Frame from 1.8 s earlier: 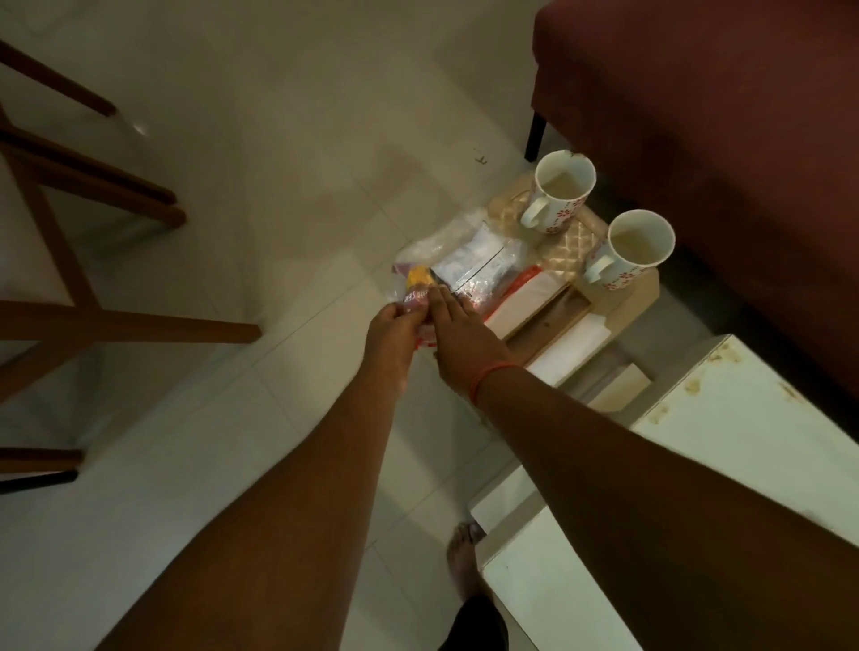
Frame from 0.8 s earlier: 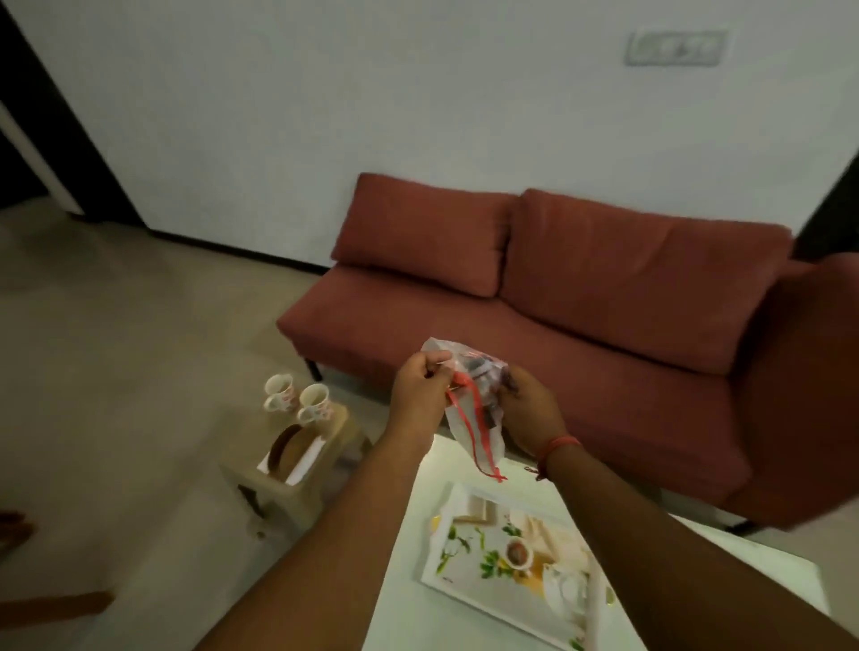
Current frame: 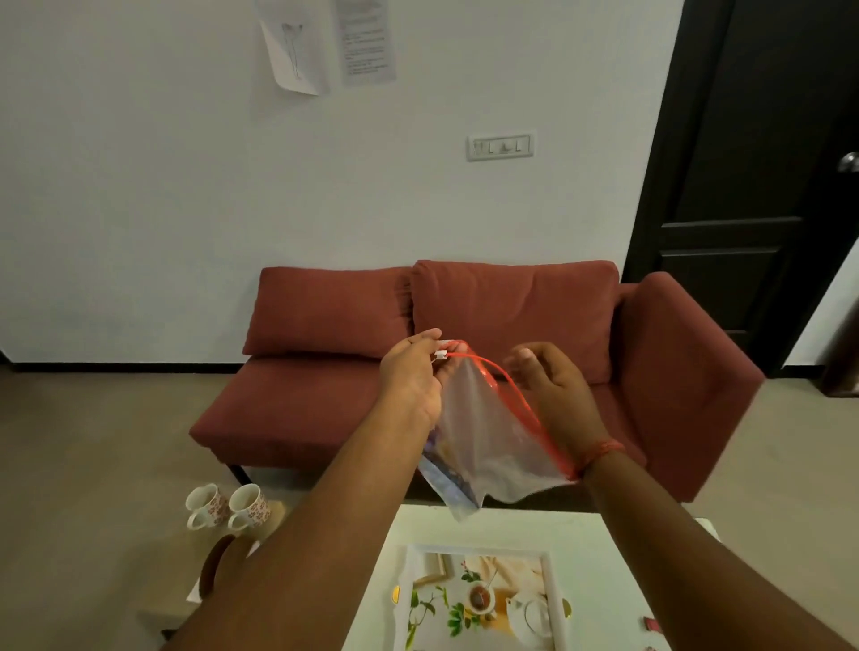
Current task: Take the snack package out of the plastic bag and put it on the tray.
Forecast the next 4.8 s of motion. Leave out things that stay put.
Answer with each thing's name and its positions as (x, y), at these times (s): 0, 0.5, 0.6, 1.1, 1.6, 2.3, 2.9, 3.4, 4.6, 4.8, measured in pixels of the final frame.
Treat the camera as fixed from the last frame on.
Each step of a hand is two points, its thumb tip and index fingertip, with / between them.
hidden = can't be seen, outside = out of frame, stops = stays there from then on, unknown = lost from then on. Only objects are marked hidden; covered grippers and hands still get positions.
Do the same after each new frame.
clear zip bag with red seal: (486, 432) (440, 423) (442, 424) (461, 421) (442, 399) (392, 365) (435, 382) (443, 388) (474, 431) (467, 419)
salted peanuts packet: (447, 477) (443, 476) (442, 476) (438, 476) (457, 462) (386, 427) (428, 447) (415, 447) (485, 497) hidden
red and yellow snack packet: hidden (408, 466) (400, 468) (406, 441) (406, 452) (350, 405) (398, 413) (391, 407) (457, 461) (472, 483)
left hand: (440, 348)/(443, 339) (413, 329)/(420, 322) (411, 328)/(424, 321) (422, 302)/(422, 315) (407, 287)/(413, 298) (324, 265)/(333, 270) (379, 267)/(386, 272) (400, 274)/(408, 278) (448, 326)/(435, 343) (454, 329)/(451, 351)
right hand: (519, 351)/(510, 359) (424, 348)/(414, 329) (427, 335)/(414, 323) (432, 305)/(430, 310) (444, 298)/(444, 306) (484, 330)/(483, 332) (442, 283)/(437, 325) (448, 292)/(435, 332) (456, 329)/(455, 342) (461, 330)/(454, 342)

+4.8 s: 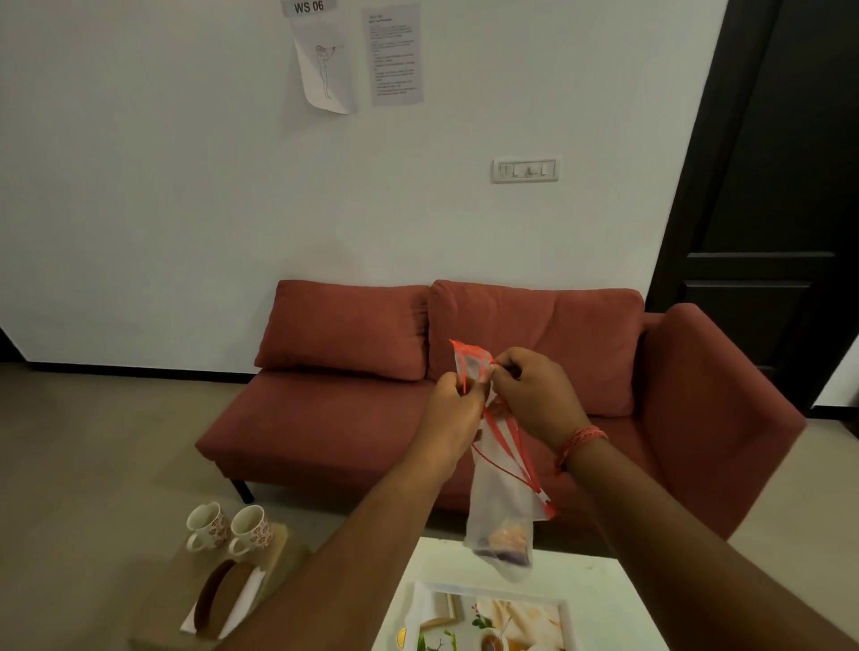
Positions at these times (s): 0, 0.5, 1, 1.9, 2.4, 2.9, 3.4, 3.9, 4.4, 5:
clear zip bag with red seal: (499, 463) (481, 443) (476, 456) (531, 468) (536, 470) (488, 497) (485, 503) (455, 540) (454, 511) (444, 556)
salted peanuts packet: hidden hidden hidden hidden hidden hidden (477, 458) (460, 498) (504, 415) (540, 470)
red and yellow snack packet: (507, 541) (471, 509) (466, 495) hidden hidden (485, 499) (490, 482) (454, 520) (490, 438) (527, 519)
left hand: (491, 365)/(485, 388) (465, 377)/(464, 366) (418, 391)/(440, 398) (511, 413)/(525, 410) (509, 419)/(536, 404) (474, 431)/(488, 422) (458, 433)/(456, 434) (458, 444)/(464, 444) (433, 444)/(443, 437) (402, 515)/(406, 508)
right hand: (497, 367)/(490, 379) (505, 363)/(500, 375) (537, 405)/(546, 410) (489, 486)/(477, 467) (501, 458)/(511, 450) (479, 463)/(474, 466) (515, 464)/(505, 473) (493, 492)/(488, 497) (550, 412)/(545, 408) (544, 507)/(543, 511)

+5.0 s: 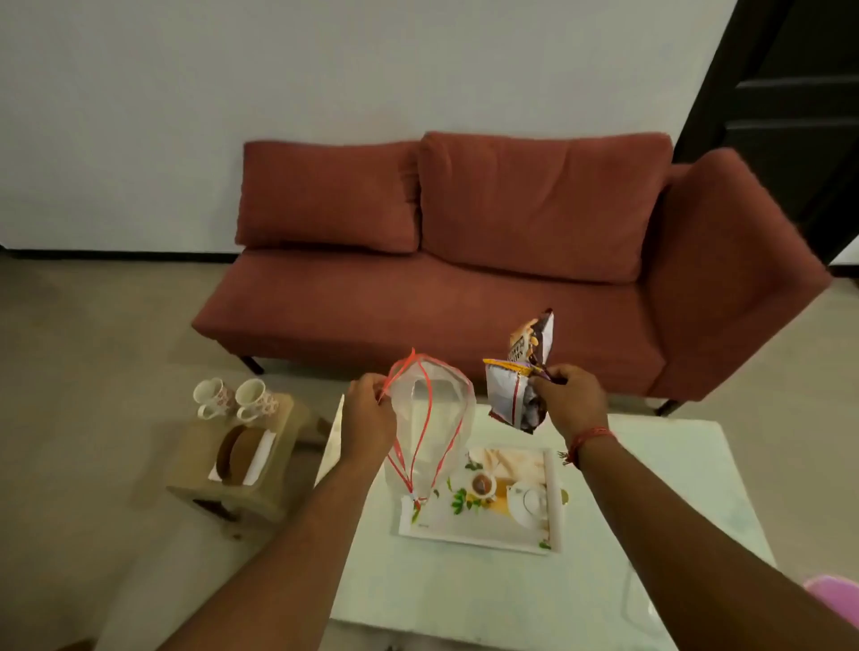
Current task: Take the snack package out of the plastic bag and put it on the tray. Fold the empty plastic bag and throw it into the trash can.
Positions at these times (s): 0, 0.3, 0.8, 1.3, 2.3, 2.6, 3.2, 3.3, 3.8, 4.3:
clear zip bag with red seal: (429, 427) (437, 487) (444, 513) (453, 453) (479, 510) (497, 506) (697, 457) (732, 469) (744, 471) (717, 455)
salted peanuts packet: (533, 342) (532, 450) (511, 476) hidden hidden hidden (527, 481) stops
red and yellow snack packet: (514, 393) (516, 490) (523, 516) hidden hidden hidden (546, 526) stops
left hand: (385, 392)/(389, 384) (406, 450)/(403, 446) (414, 482)/(409, 477) (420, 432)/(408, 424) (469, 377)/(468, 386) (510, 385)/(505, 398) (634, 362)/(644, 383) (657, 346)/(679, 367) (709, 396)/(685, 401) (648, 383)/(663, 353)
right hand: (534, 379)/(532, 383) (532, 474)/(529, 479) (532, 506)/(537, 505) (489, 475)/(491, 468) (483, 380)/(486, 385) (519, 390)/(519, 397) (825, 429)/(824, 419) (828, 460)/(813, 420) (835, 450)/(827, 436) (838, 468)/(847, 460)

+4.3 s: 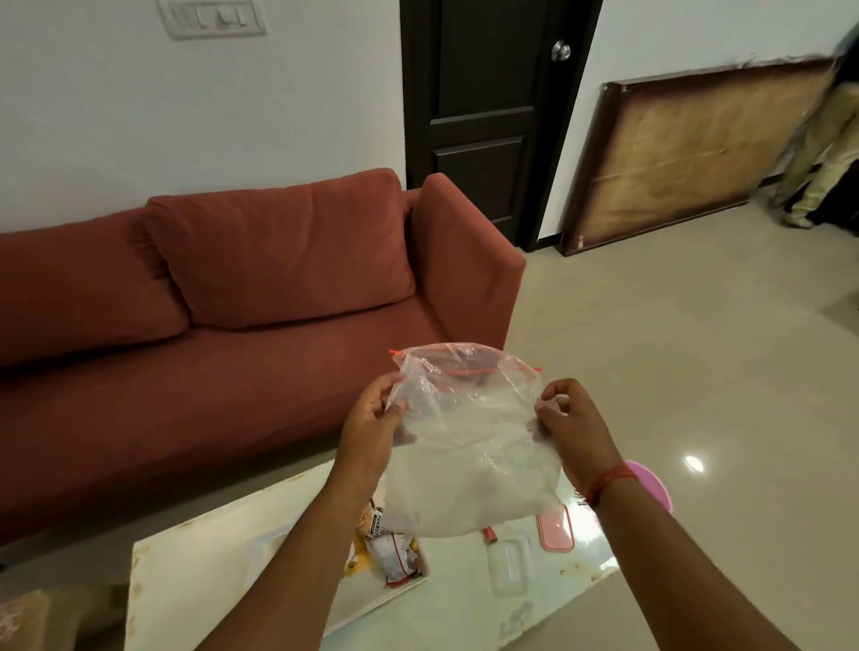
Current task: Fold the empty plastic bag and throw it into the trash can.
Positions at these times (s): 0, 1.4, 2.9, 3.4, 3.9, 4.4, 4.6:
clear zip bag with red seal: (470, 440) (473, 397) (662, 420) (643, 472) (637, 483) (630, 496) (630, 496)
left hand: (404, 402)/(405, 373) (453, 354)/(426, 347) (626, 414)/(639, 401) (634, 482)/(626, 477) (624, 487)/(620, 487) (555, 464)/(549, 437) (470, 474)/(454, 445)
right hand: (541, 411)/(541, 403) (484, 382)/(481, 374) (695, 436)/(683, 420) (644, 487)/(641, 479) (622, 496)/(617, 476) (562, 468)/(565, 447) (489, 487)/(496, 457)

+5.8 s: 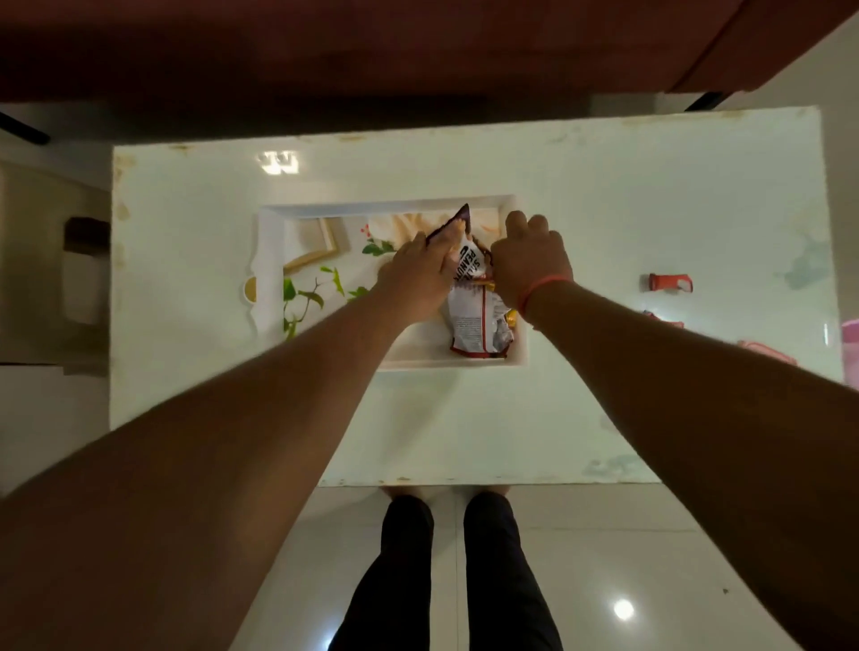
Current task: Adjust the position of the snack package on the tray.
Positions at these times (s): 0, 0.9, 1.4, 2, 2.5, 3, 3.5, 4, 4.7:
salted peanuts packet: (466, 250) (483, 233) stops
red and yellow snack packet: (481, 319) (481, 319) (468, 317) (441, 324) (479, 314) (482, 325) (482, 349) (500, 313) (496, 304)
left hand: (454, 252)/(453, 224) (440, 243)/(425, 233) (455, 294)/(451, 304) (416, 287)/(423, 291) (476, 319)/(478, 295) (435, 316)/(444, 320) (464, 308)/(467, 310) (464, 324)/(456, 301) (465, 325)/(461, 308)
right hand: (507, 262)/(508, 257) (546, 218)/(553, 198) (482, 325)/(503, 296) (482, 336)/(485, 347) (493, 287)/(462, 301) (489, 318)/(481, 298) (493, 316)/(508, 277) (512, 314)/(514, 317) (530, 312)/(550, 297)

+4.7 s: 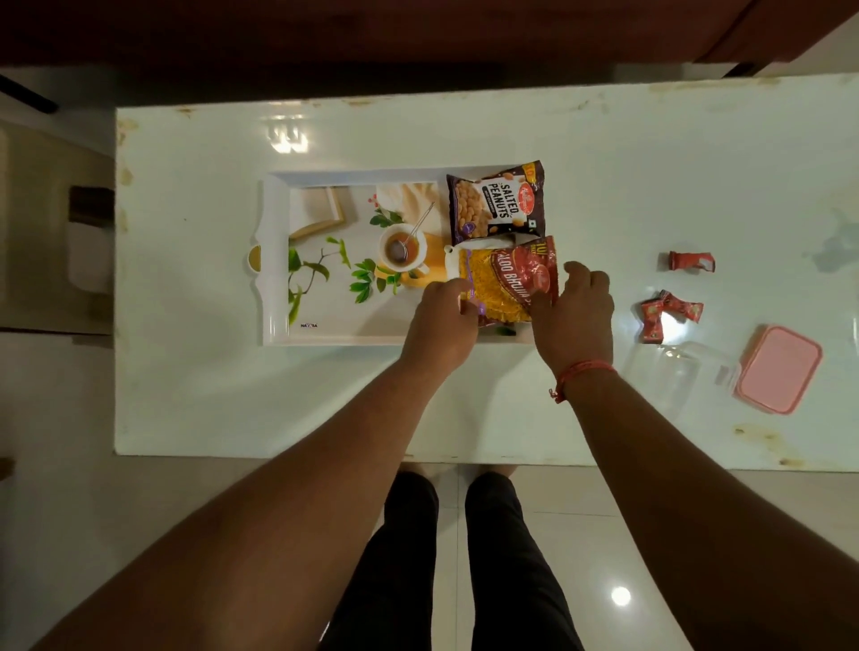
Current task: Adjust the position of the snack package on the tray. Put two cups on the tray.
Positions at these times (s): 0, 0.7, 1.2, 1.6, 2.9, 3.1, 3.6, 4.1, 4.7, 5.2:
white mug with red pattern: hidden outside outside outside (266, 84) (372, 151) (415, 199) (402, 197) (388, 194) (385, 193)
white mug with red pattern: hidden outside outside outside (352, 216) (392, 256) (405, 281) (400, 277) (399, 288) (403, 290)
left hand: (474, 299)/(470, 283) (217, 275)/(183, 226) outside outside (262, 135)/(277, 59) (360, 199)/(394, 138) (394, 237)/(439, 188) (389, 238)/(427, 166) (353, 278)/(362, 292) (331, 216)/(351, 191)
right hand: (542, 287)/(564, 273) (244, 256)/(280, 185) outside outside (332, 247)/(323, 176) (380, 290)/(375, 224) (400, 314)/(398, 247) (381, 318)/(402, 235) (387, 328)/(404, 245) (381, 235)/(394, 146)

